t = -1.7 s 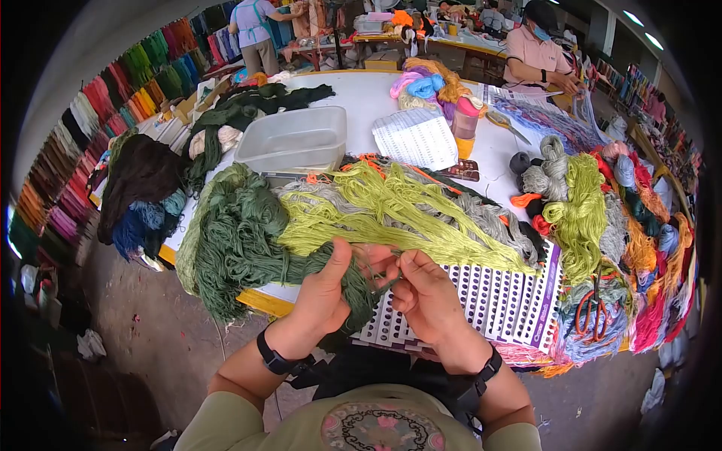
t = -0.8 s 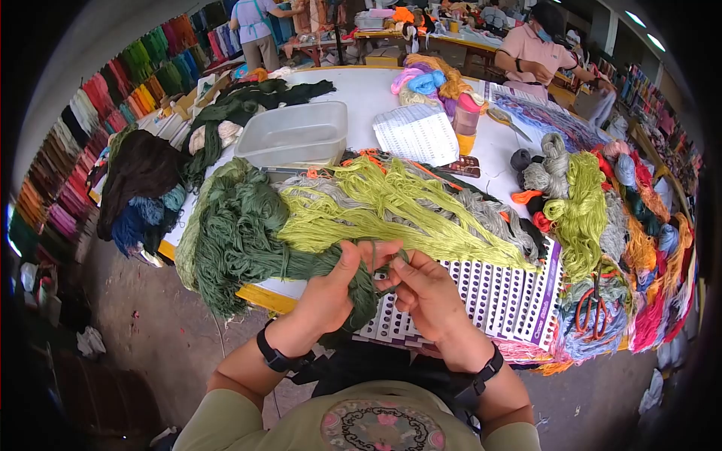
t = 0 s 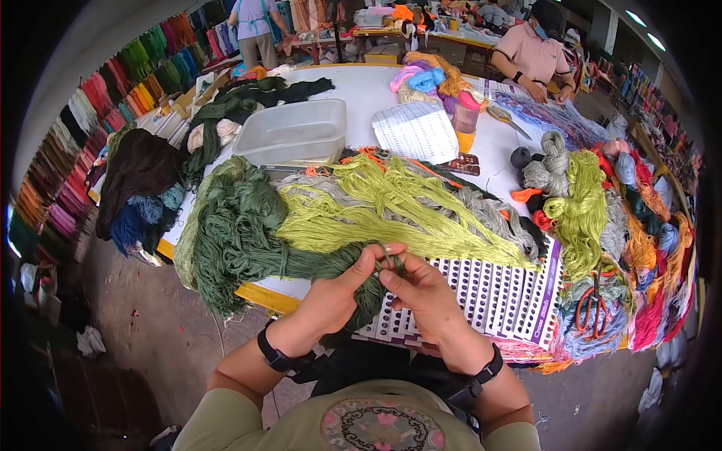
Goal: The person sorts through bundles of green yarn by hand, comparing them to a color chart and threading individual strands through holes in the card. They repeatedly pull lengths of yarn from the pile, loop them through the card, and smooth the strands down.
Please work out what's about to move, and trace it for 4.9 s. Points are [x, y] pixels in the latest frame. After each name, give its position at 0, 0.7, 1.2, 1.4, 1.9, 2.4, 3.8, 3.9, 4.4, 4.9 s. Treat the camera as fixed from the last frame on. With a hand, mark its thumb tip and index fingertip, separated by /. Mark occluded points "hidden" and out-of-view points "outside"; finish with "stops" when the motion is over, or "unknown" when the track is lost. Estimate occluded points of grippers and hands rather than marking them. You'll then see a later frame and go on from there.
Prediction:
left hand: [364, 248]/[395, 253] [379, 262]/[393, 252] [381, 266]/[390, 254] [382, 267]/[391, 255] [381, 272]/[390, 260] [380, 270]/[391, 260] [381, 273]/[387, 262] [382, 274]/[389, 264] [379, 269]/[385, 260] [379, 270]/[374, 265]
right hand: [386, 272]/[380, 260] [394, 268]/[383, 261] [395, 268]/[384, 263] [396, 268]/[386, 264] [397, 273]/[386, 268] [399, 273]/[389, 269] [391, 282]/[385, 279] [391, 280]/[385, 277] [397, 278]/[391, 274] [404, 273]/[396, 273]

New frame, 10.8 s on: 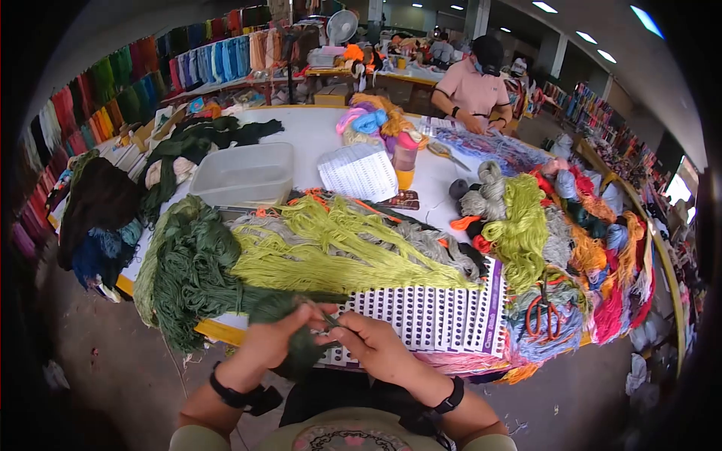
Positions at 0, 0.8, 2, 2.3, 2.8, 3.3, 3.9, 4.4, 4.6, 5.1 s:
dark green yarn bundle: [288, 321] [178, 314] [298, 295] [294, 297] [321, 297] [253, 301] [280, 284] [304, 289] [310, 303] [312, 303]
left hand: [308, 308]/[313, 313] [126, 247]/[148, 227] [328, 293]/[325, 303] [328, 288]/[327, 295] [361, 292]/[367, 299] [238, 262]/[235, 275] [272, 235]/[318, 244] [316, 260]/[346, 263] [299, 253]/[344, 266] [307, 263]/[350, 267]
right hand: [335, 335]/[332, 330] [576, 252]/[572, 255] [369, 294]/[371, 292] [366, 298]/[365, 295] [360, 290]/[368, 299] [362, 309]/[370, 289] [337, 287]/[337, 274] [351, 277]/[344, 278] [361, 271]/[351, 276] [349, 279]/[340, 276]

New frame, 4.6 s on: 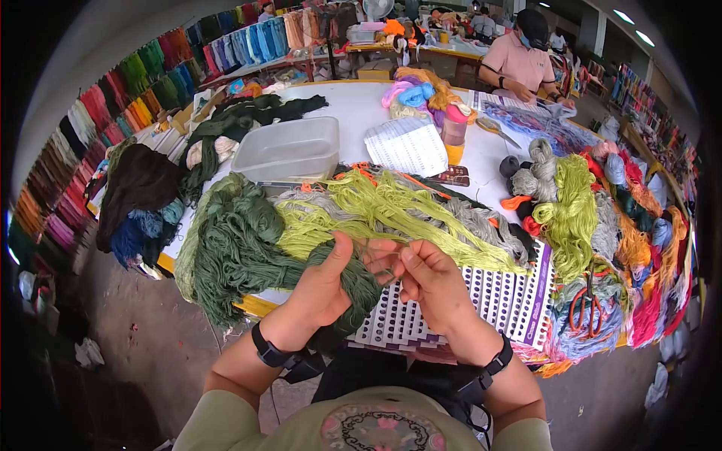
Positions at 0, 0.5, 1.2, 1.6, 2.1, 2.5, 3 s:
left hand: [342, 230]/[390, 244] [350, 240]/[396, 246] [338, 239]/[392, 248] [359, 248]/[393, 253] [349, 249]/[387, 252] [362, 255]/[381, 249] [356, 252]/[377, 258]
right hand: [407, 250]/[397, 255] [394, 258]/[385, 254] [397, 259]/[389, 264] [389, 266]/[385, 261] [378, 284]/[374, 272] [391, 272]/[383, 262] [401, 260]/[391, 265]

